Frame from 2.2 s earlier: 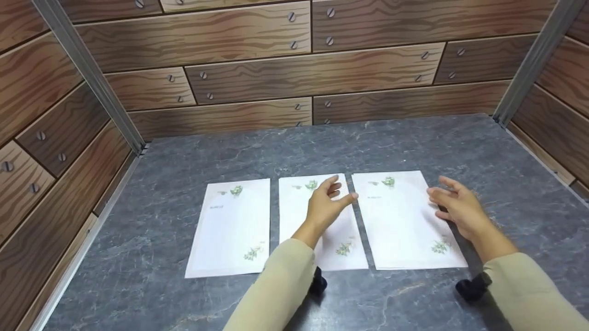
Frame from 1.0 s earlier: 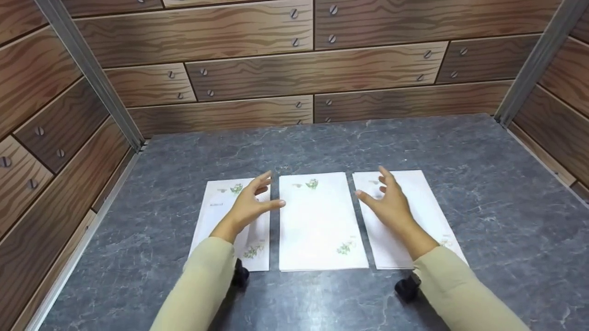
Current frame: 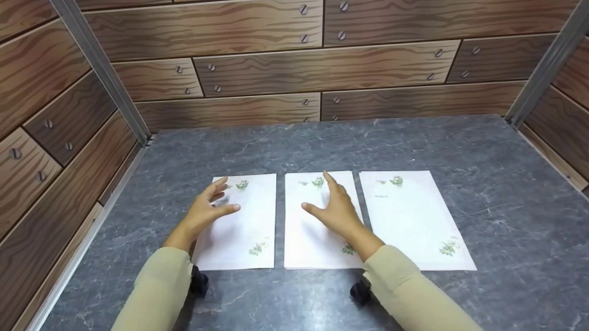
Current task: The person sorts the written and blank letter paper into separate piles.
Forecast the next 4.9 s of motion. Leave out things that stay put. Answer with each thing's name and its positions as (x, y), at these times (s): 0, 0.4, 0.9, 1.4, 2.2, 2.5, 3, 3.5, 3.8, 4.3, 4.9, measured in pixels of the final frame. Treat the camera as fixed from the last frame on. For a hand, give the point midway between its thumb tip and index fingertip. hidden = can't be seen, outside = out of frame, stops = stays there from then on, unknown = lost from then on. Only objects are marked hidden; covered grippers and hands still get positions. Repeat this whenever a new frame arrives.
left hand: (244, 195) (233, 202) (223, 211) (220, 223) (220, 230) (219, 231) (219, 230) (218, 228) (215, 224) (213, 216) (216, 215)
right hand: (322, 191) (302, 198) (286, 208) (278, 217) (277, 227) (276, 228) (276, 226) (276, 225) (278, 222) (282, 215) (281, 210)

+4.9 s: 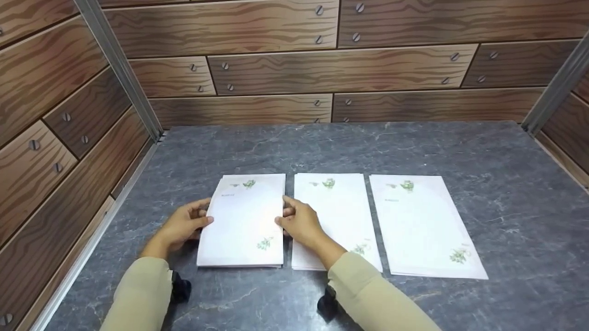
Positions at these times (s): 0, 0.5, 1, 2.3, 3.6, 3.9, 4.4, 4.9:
written floral letter sheet: (245, 216) (249, 211) (262, 204) (326, 200) (399, 209) (416, 214) (426, 224) (426, 225)
left hand: (225, 212) (226, 204) (238, 196) (296, 190) (365, 195) (377, 200) (387, 211) (387, 215)
right hand: (290, 210) (293, 203) (307, 197) (368, 193) (441, 201) (454, 205) (464, 215) (464, 219)

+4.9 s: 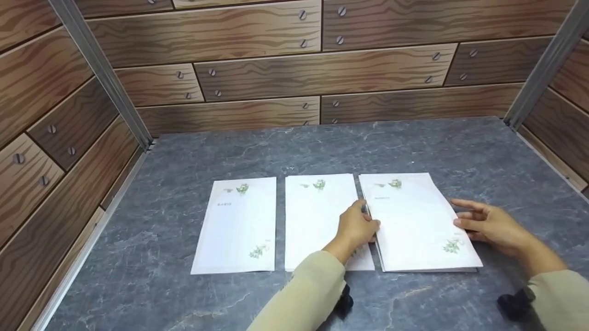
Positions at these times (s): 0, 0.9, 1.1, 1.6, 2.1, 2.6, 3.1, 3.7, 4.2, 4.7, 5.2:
left hand: (377, 214) (375, 209) (375, 203) (359, 193) (327, 188) (296, 187) (268, 191) (242, 199) (230, 209) (222, 217) (221, 228)
right hand: (452, 213) (455, 211) (455, 204) (447, 187) (425, 177) (389, 176) (359, 179) (328, 188) (302, 200) (285, 211) (274, 227)

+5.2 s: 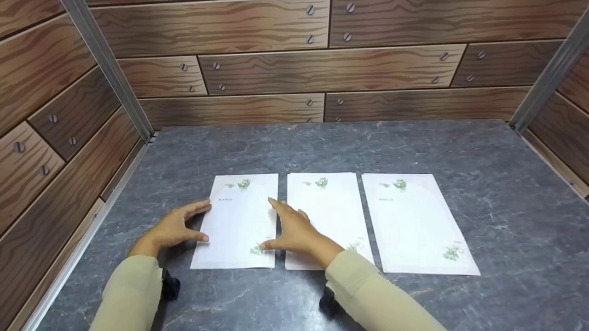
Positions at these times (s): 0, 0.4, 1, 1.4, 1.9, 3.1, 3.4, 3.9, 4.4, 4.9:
written floral letter sheet: (239, 220) (239, 220) (240, 220) (240, 220) (239, 219) (236, 222) (236, 221) (245, 211) (263, 205) (286, 203)
left hand: (221, 223) (221, 228) (222, 229) (222, 228) (221, 226) (214, 214) (216, 214) (222, 206) (239, 201) (261, 198)
right hand: (275, 224) (276, 228) (276, 230) (275, 230) (276, 228) (282, 216) (282, 215) (290, 205) (307, 200) (330, 199)

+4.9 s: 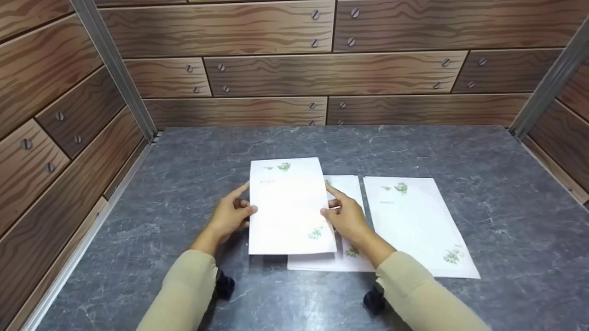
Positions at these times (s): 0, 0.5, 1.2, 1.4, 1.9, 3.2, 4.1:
written floral letter sheet: (289, 204) (311, 206) (345, 210) (355, 210) (378, 215) (414, 222) (417, 224)
left hand: (264, 198) (285, 198) (315, 201) (324, 201) (346, 203) (378, 207) (380, 212)
right hand: (332, 201) (354, 202) (387, 206) (396, 206) (420, 211) (453, 219) (457, 223)

